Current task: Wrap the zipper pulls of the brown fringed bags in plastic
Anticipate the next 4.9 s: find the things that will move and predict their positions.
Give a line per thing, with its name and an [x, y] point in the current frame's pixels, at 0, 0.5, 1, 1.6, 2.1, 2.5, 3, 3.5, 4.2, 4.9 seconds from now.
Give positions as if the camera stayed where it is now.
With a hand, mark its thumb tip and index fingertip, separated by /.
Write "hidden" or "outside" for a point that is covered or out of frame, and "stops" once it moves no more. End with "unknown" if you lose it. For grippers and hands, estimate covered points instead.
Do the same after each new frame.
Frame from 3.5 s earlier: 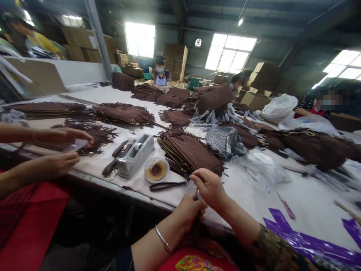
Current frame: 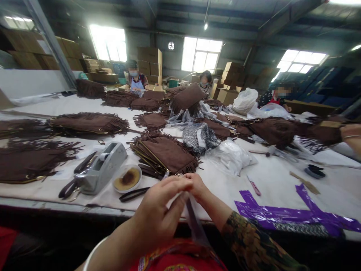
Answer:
clear plastic sleeve: [195, 220] [186, 200] [181, 195] [186, 216] [168, 217] [163, 216] [164, 225] [160, 234] stops
right hand: [179, 178]/[180, 183] [180, 179]/[179, 185] [178, 180]/[179, 177] [178, 172]/[179, 175] [178, 170]/[180, 173] [178, 172]/[180, 175] [179, 172]/[180, 175] [175, 179]/[175, 180] [174, 186]/[173, 188] [174, 191]/[174, 194]

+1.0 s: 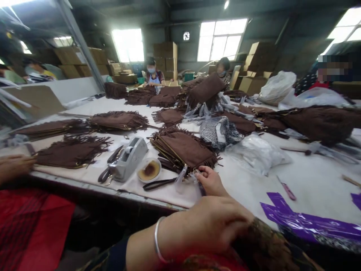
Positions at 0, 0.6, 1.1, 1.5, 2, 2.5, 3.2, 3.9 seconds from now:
clear plastic sleeve: [200, 187] [205, 208] [187, 206] [183, 204] [184, 213] [180, 219] stops
right hand: [197, 173]/[197, 169] [197, 165]/[197, 167] [196, 163]/[199, 165] [196, 165]/[199, 168] [197, 165]/[199, 167] [193, 171]/[194, 172] [193, 178]/[191, 179] [193, 183]/[193, 185]

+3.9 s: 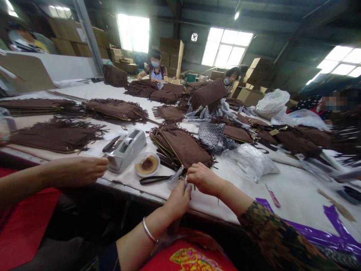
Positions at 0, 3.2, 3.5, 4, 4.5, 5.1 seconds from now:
clear plastic sleeve: [176, 218] [174, 215] [185, 185] [186, 184] [185, 183] [182, 210]
left hand: [192, 184]/[191, 190] [188, 185]/[190, 191] [186, 185]/[188, 190] [186, 188]/[182, 178] [185, 188]/[184, 180] [189, 184]/[190, 192]
right hand: [191, 182]/[191, 185] [184, 183]/[185, 182] [189, 184]/[192, 190] [187, 181]/[190, 184] [187, 181]/[189, 186] [193, 186]/[190, 190]

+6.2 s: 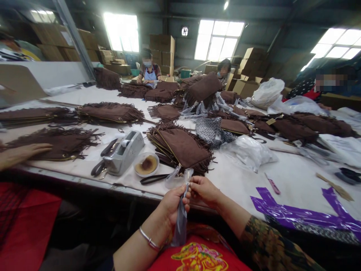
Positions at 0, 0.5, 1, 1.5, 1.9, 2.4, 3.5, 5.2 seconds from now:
clear plastic sleeve: [182, 213] [188, 215] [194, 213] [200, 213] [199, 213] [201, 213] [210, 209] hidden
left hand: [186, 184]/[189, 188] [192, 183]/[194, 190] [190, 185]/[191, 187] [186, 181]/[186, 185] [190, 187]/[191, 189] [187, 185]/[190, 188] [191, 190]/[195, 190] [183, 150]/[183, 151]
right hand: [187, 185]/[188, 187] [190, 180]/[190, 187] [192, 187]/[190, 189] [194, 188]/[194, 193] [192, 188]/[191, 193] [192, 188]/[192, 193] [201, 179]/[198, 186] [218, 183]/[215, 182]

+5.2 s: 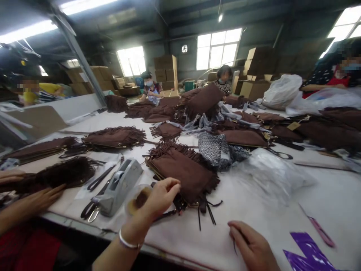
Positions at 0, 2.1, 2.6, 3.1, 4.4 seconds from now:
brown fringed bag with wrist strap: [185, 172] [187, 181] [188, 185] [188, 177] [193, 178]
left hand: [179, 185]/[181, 185] [197, 189]/[198, 202] [202, 197]/[197, 206] [195, 181]/[196, 188] [196, 185]/[195, 178]
right hand: [231, 231]/[227, 226] [200, 222]/[199, 222] [196, 218]/[197, 214] [201, 213]/[202, 217] unknown

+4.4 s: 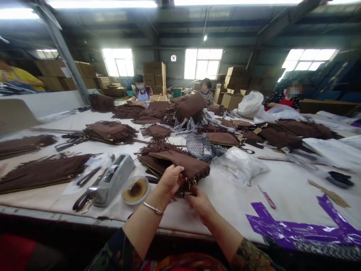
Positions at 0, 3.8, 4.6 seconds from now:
brown fringed bag with wrist strap: [183, 163] [159, 159] [169, 155]
left hand: [185, 169]/[184, 164] [177, 190]/[179, 193] [180, 187]/[182, 190]

